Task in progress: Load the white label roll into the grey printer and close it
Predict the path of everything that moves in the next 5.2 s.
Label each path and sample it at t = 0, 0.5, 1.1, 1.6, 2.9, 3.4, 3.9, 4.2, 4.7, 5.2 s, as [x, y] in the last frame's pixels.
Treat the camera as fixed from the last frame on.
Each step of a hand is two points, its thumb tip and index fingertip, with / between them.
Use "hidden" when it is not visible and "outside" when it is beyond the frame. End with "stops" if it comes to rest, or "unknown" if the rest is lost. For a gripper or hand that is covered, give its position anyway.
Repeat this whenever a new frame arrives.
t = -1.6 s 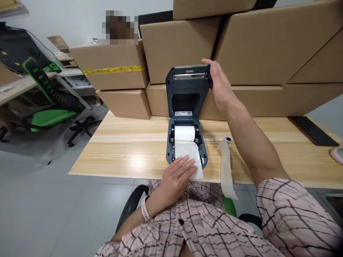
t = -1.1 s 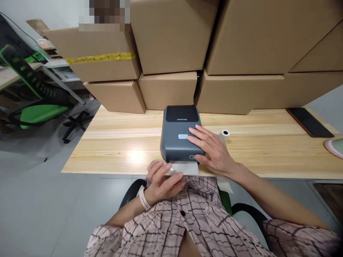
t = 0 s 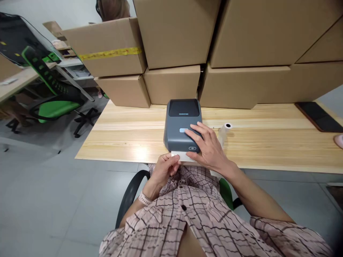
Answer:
grey label printer with hinged lid: [183, 126] [182, 127] [183, 126] [183, 127] [185, 108] [183, 106] stops
wide white label roll: hidden hidden hidden hidden [180, 121] [230, 88] [216, 108] stops
narrow white label roll with black core: [226, 128] [226, 128] [226, 128] [226, 128] [226, 128] [226, 128] [226, 128] [226, 128] [185, 120] [182, 125]
left hand: [178, 154]/[177, 166] [181, 156]/[177, 165] [162, 145]/[160, 132] [164, 148]/[160, 133] [169, 126]/[168, 111] stops
right hand: [185, 156]/[184, 130] [180, 145]/[182, 134] [194, 152]/[201, 130] [194, 154]/[202, 131] [178, 128]/[168, 109] [228, 105]/[221, 70] [232, 110]/[232, 95] [226, 134]/[222, 125] [185, 123]/[180, 116] [186, 140]/[178, 139]

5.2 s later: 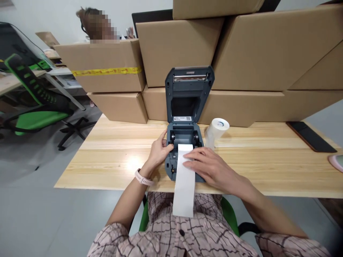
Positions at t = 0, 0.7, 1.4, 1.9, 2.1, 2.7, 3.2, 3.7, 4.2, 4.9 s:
grey label printer with hinged lid: [185, 124] [185, 123] [185, 123] [185, 123] [186, 123] [186, 123] [185, 123] [186, 148] stops
left hand: [171, 145]/[168, 129] [172, 145]/[167, 128] [175, 143]/[167, 129] [175, 143]/[166, 128] [180, 150]/[179, 136] [187, 179]/[196, 164] [187, 198]/[197, 186] [167, 161]/[158, 138] [175, 164]/[165, 147] [184, 189]/[172, 202]
right hand: [191, 168]/[182, 166] [190, 187]/[182, 185] [194, 195]/[188, 193] [194, 194]/[187, 193] [193, 195]/[186, 193] [199, 211]/[191, 202] [229, 61]/[211, 53] [204, 170]/[193, 167] [201, 171]/[192, 166] [195, 175]/[193, 158]

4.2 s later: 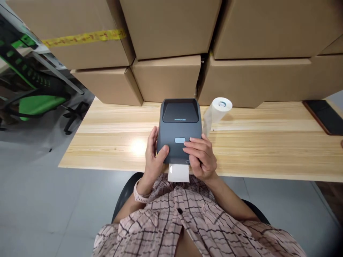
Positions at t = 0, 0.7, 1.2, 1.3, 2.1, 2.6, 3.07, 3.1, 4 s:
grey label printer with hinged lid: [180, 132] [180, 133] [180, 133] [181, 129] [182, 107] stops
narrow white label roll with black core: hidden hidden hidden hidden [178, 127] [178, 126] [180, 130] [180, 130] [235, 124]
left hand: [165, 148]/[156, 131] [175, 171]/[163, 183] [141, 136]/[148, 144] [140, 124]/[146, 133] [170, 126]/[163, 108] [167, 128]/[156, 105] stops
right hand: [192, 155]/[182, 150] [183, 159]/[182, 143] [186, 160]/[187, 142] [191, 162]/[195, 134] [184, 91]/[177, 83] [180, 120]/[174, 125] [178, 126]/[170, 130] [178, 127]/[169, 130] [237, 130]/[223, 120]

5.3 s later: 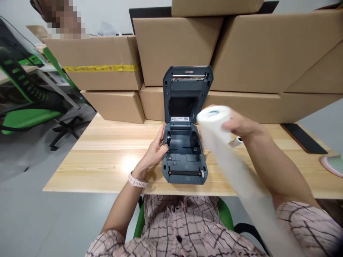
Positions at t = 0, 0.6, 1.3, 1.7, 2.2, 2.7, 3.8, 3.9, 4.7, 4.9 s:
grey label printer with hinged lid: [184, 125] [185, 124] [184, 125] [185, 124] [184, 124] [184, 124] [185, 151] stops
wide white label roll: [214, 124] [182, 143] stops
left hand: [170, 144]/[163, 123] [169, 145]/[163, 123] [171, 145]/[165, 123] [172, 144]/[166, 124] [168, 138]/[166, 125] [158, 130]/[161, 127] [172, 162]/[161, 146] [164, 171]/[159, 167] [182, 190]/[176, 212] [170, 190]/[169, 211]
right hand: [215, 125]/[200, 119] [174, 153]/[174, 141] [177, 195]/[176, 169] [176, 195]/[173, 169] [190, 206]/[177, 177] [224, 59]/[199, 68] [198, 163]/[197, 155] [199, 163]/[198, 156] [199, 163]/[194, 158] [193, 170]/[184, 161]

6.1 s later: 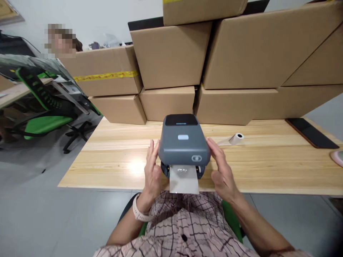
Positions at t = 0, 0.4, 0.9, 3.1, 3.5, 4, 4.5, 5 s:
grey label printer with hinged lid: [183, 144] [181, 128] [182, 126] [183, 126] stops
narrow white label roll with black core: [237, 138] [237, 138] [237, 138] [237, 138] [208, 141] [179, 144] stops
left hand: [156, 163]/[158, 142] [169, 137]/[163, 121] [169, 145]/[168, 125] [166, 146]/[166, 129] [166, 146]/[165, 129] [166, 145]/[166, 129] [170, 144]/[166, 128] [171, 143]/[166, 129]
right hand: [212, 173]/[207, 141] [191, 103]/[200, 76] [179, 113]/[177, 91] [243, 137]/[236, 125] unknown

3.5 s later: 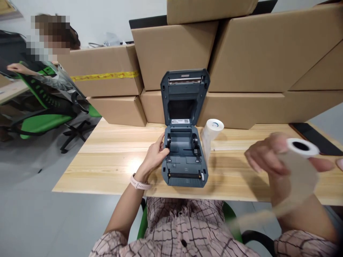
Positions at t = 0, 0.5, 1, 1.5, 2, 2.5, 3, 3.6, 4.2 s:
grey label printer with hinged lid: [184, 128] [183, 127] [184, 127] [184, 127] [184, 126] [184, 127] [183, 128] [184, 153] [184, 155]
narrow white label roll with black core: [210, 148] [180, 150] [180, 152] [180, 152] [181, 152] [182, 152] [182, 152] hidden hidden
left hand: [167, 150]/[166, 132] [167, 150]/[167, 132] [171, 149]/[167, 132] [173, 148]/[167, 132] [173, 147]/[167, 132] [171, 143]/[167, 132] [157, 134]/[163, 132] [175, 165]/[162, 143] [175, 191]/[174, 211]

